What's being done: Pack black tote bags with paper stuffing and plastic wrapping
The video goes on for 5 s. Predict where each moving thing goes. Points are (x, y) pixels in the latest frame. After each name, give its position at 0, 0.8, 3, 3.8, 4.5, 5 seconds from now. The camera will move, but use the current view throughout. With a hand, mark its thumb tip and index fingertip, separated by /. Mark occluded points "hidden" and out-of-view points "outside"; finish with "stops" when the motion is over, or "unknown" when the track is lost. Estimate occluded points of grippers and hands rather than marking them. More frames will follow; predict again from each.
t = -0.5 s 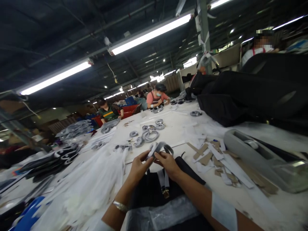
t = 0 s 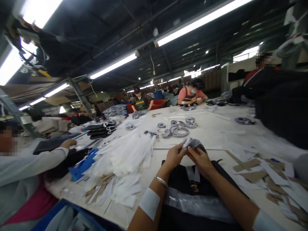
white and brown paper strip: hidden hidden (195, 155) (186, 150) (183, 151) (184, 149)
right hand: (189, 147)/(188, 146) (189, 150)/(189, 148) (195, 157)/(195, 159) (188, 149)/(186, 148) (186, 156)/(185, 155) (185, 153)/(184, 153)

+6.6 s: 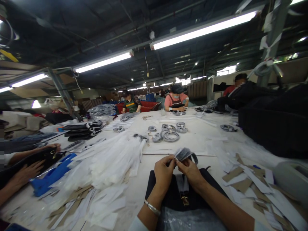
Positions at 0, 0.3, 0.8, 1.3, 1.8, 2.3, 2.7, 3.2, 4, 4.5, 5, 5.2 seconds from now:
coiled grey strap: (181, 155) (184, 154) (182, 154) (176, 154) (174, 154) (174, 155) (176, 155) (173, 156) (173, 151) (172, 152) (179, 155) (172, 152)
piece of clear tape: hidden hidden hidden hidden hidden hidden outside outside (175, 158) (175, 160) hidden hidden
left hand: (174, 159)/(175, 156) (177, 163)/(179, 155) (176, 159)/(176, 153) (175, 159)/(170, 155) (176, 158)/(169, 153) (176, 159)/(169, 153) (176, 159)/(170, 153) (174, 158)/(169, 153) (174, 160)/(171, 155) (173, 161)/(170, 155) (176, 162)/(171, 154) (171, 158)/(167, 153)
right hand: (176, 160)/(176, 158) (178, 158)/(177, 157) (180, 158)/(178, 156) (175, 156)/(172, 158) outside outside outside outside (174, 157)/(176, 163) (175, 160)/(176, 163) (175, 163)/(175, 161) (175, 160)/(175, 155)

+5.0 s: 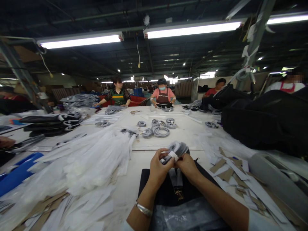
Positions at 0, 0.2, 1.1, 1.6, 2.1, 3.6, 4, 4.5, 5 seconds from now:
coiled grey strap: (174, 151) (166, 148) (170, 149) (169, 147) stops
white and brown paper strip: (173, 155) (165, 152) (171, 150) (174, 146) hidden hidden hidden hidden hidden
small brown hang tag: hidden hidden hidden hidden hidden hidden (135, 168) (177, 155) (179, 165)
left hand: (172, 158)/(166, 150) (167, 154)/(161, 148) (172, 156)/(170, 145) (168, 148)/(167, 144) (139, 155)/(139, 154) (120, 172)/(119, 174) (129, 144)/(130, 143) (177, 142)/(174, 141) (167, 140)/(167, 139)
right hand: (169, 159)/(169, 156) (171, 156)/(169, 151) (181, 146)/(173, 150) (186, 146)/(179, 145) (179, 152)/(173, 151) (178, 154)/(173, 153) (175, 156)/(171, 153) (177, 158)/(170, 152) (179, 153)/(175, 158)

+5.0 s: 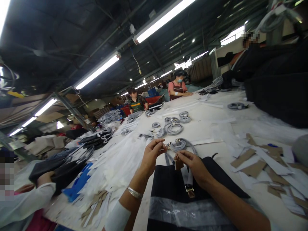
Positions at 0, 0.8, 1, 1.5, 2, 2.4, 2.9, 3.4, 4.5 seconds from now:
small brown hang tag: (179, 164) (188, 162) hidden hidden hidden hidden hidden hidden (171, 161)
left hand: (162, 143)/(164, 141) (172, 165)/(168, 169) (168, 163)/(167, 163) (177, 161)/(171, 167) (169, 156)/(166, 157) (166, 157)/(168, 148) (172, 161)/(172, 147) (157, 152)/(159, 147) (165, 160)/(167, 147)
right hand: (177, 153)/(176, 158) (182, 149)/(183, 151) (181, 149)/(182, 152) (181, 149)/(182, 152) (180, 151)/(181, 153) (177, 152)/(177, 155) (172, 156)/(172, 159) (172, 154)/(173, 152) (173, 159)/(168, 155)

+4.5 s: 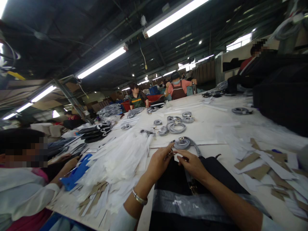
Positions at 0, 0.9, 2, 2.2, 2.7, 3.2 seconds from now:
black tote bag with plastic wrap: (197, 200) (197, 200) (197, 200) (197, 200) (197, 200) (206, 206)
small brown hang tag: (177, 157) (172, 160) (157, 159) (152, 162) (159, 158) (166, 155)
left hand: (170, 156)/(174, 143) (168, 160)/(173, 144) (154, 156)/(146, 145) (147, 160)/(139, 150) (150, 178)/(152, 171) (173, 194)/(176, 179)
right hand: (178, 156)/(173, 151) (175, 163)/(169, 160) (178, 159)/(175, 157) (180, 158)/(176, 157) (180, 155)/(177, 154) (210, 175)/(202, 163)

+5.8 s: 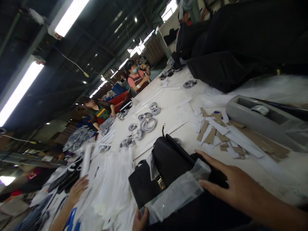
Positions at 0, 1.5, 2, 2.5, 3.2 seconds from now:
black tote bag with plastic wrap: (177, 191) (180, 176) stops
long white stuffing sheet: hidden hidden outside outside (205, 101)

